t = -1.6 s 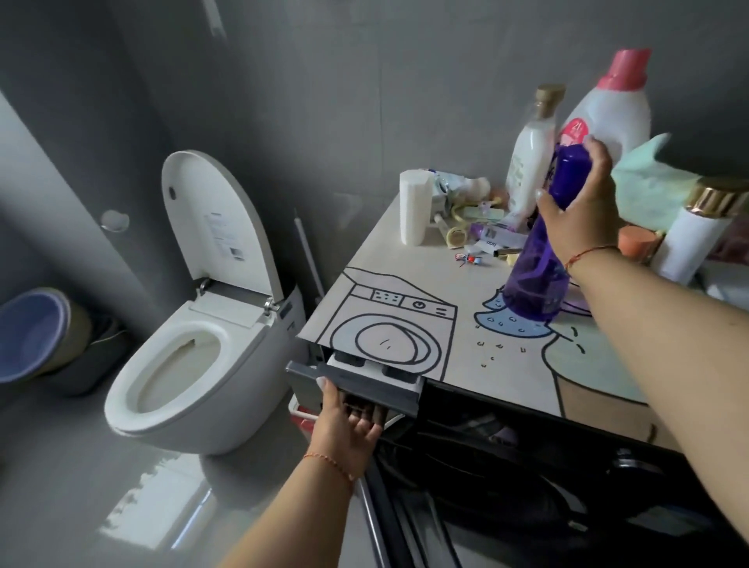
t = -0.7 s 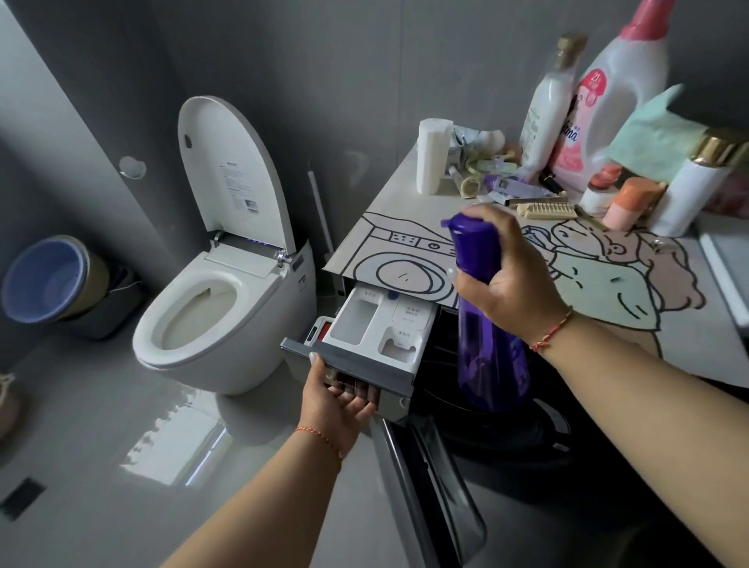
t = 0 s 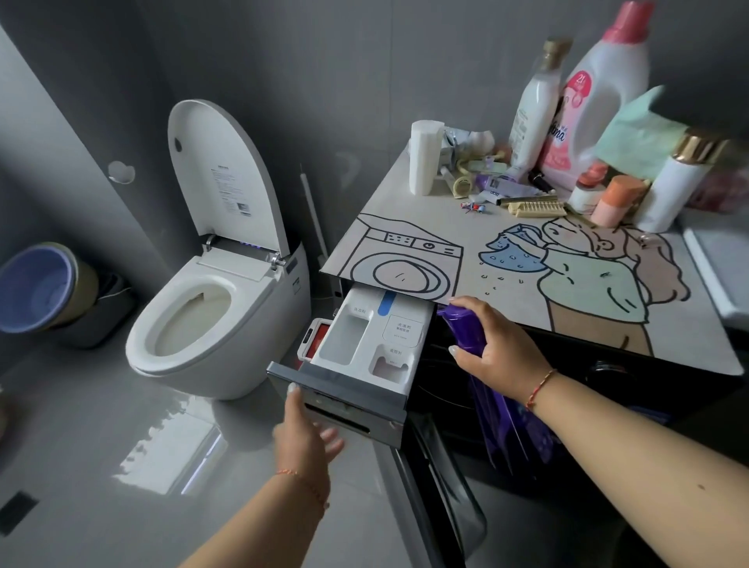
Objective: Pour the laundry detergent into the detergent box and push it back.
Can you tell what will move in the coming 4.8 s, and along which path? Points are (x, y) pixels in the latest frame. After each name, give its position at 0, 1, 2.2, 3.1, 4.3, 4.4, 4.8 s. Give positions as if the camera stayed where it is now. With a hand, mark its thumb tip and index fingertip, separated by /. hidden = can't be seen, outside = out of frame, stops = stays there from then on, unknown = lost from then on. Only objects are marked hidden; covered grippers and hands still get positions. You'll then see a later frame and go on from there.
purple detergent bottle: (497, 398) (498, 420) (487, 413) (487, 420) (555, 261) (550, 227) (515, 211)
left hand: (295, 383)/(315, 405) (419, 336)/(420, 327) (348, 318)/(363, 308) (362, 317)/(372, 307) (404, 322)/(392, 336) (404, 321)/(397, 334) (389, 326)/(406, 317)
right hand: (449, 348)/(452, 299) (456, 360)/(462, 312) (428, 348)/(433, 316) (427, 351)/(428, 311) (554, 183)/(605, 123) (552, 155)/(615, 93) (501, 169)/(570, 109)

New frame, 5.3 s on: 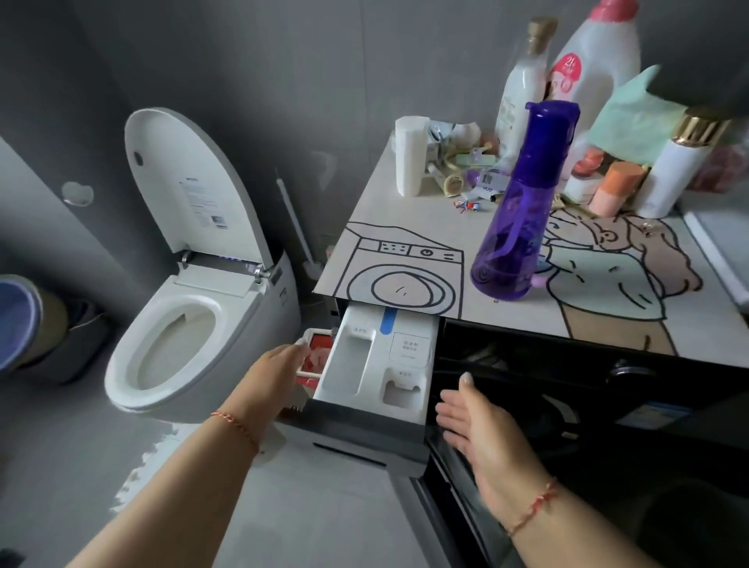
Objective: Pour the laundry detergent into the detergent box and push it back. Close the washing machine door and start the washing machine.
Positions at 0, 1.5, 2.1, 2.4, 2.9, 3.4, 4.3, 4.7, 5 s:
washing machine detergent drawer: (374, 377) (386, 323) (374, 325) stops
round washing machine door: (451, 515) (451, 515) (451, 515) (430, 469) (452, 463) (486, 454) (499, 408) (492, 397) (488, 402)
left hand: (313, 344)/(325, 354) (376, 306)/(373, 277) (399, 441)/(410, 374) (416, 466)/(425, 427) (442, 451)/(435, 423) (471, 404)/(496, 437) (533, 420)/(545, 418) (554, 418)/(541, 408) (542, 429)/(528, 405)
right hand: (451, 379)/(428, 386) (425, 332)/(445, 317) (403, 455)/(424, 420) (413, 517)/(427, 480) (460, 490)/(480, 473) (546, 469)/(568, 504) (639, 460)/(578, 444) (626, 439)/(572, 422) (631, 445)/(574, 428)

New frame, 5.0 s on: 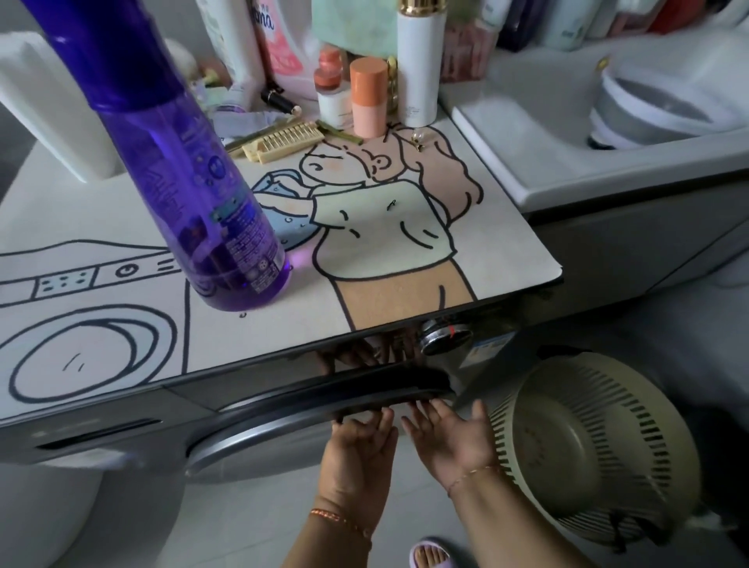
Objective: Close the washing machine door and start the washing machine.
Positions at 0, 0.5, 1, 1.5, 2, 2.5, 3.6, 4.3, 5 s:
round washing machine door: (314, 429) (331, 462) stops
left hand: (381, 435)/(363, 405) (341, 438)/(337, 414) (319, 342)/(331, 316) (327, 317)/(345, 293) (328, 317)/(344, 292) (318, 317)/(336, 291) (285, 315)/(325, 303) (260, 344)/(273, 326) (257, 338)/(271, 322)
right hand: (476, 393)/(425, 393) (447, 406)/(428, 403) (446, 354)/(481, 328) (420, 341)/(467, 329) (418, 353)/(459, 326) (433, 348)/(449, 328) (366, 355)/(400, 291) (363, 384)/(376, 293) (357, 367)/(375, 294)

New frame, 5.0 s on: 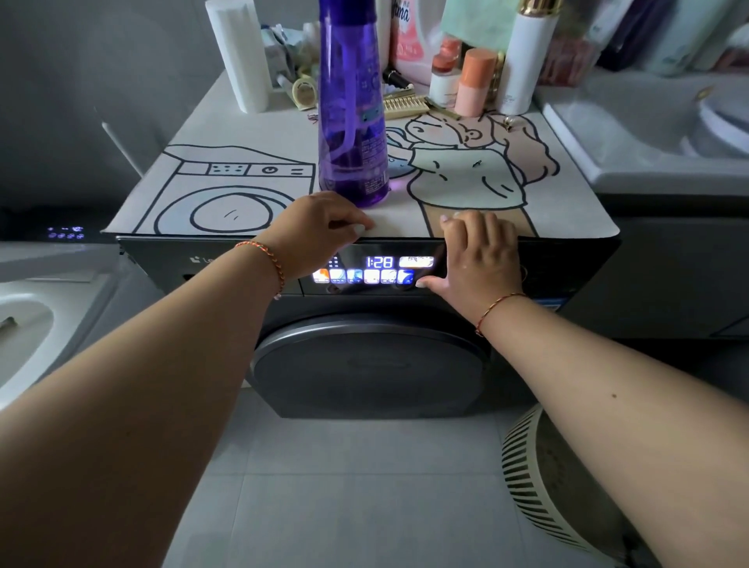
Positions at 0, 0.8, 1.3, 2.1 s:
left hand: (360, 224)/(369, 219) (360, 222)/(371, 219) (359, 221)/(372, 218) (363, 251)/(375, 224)
right hand: (421, 284)/(452, 222) (415, 306)/(454, 225) stops

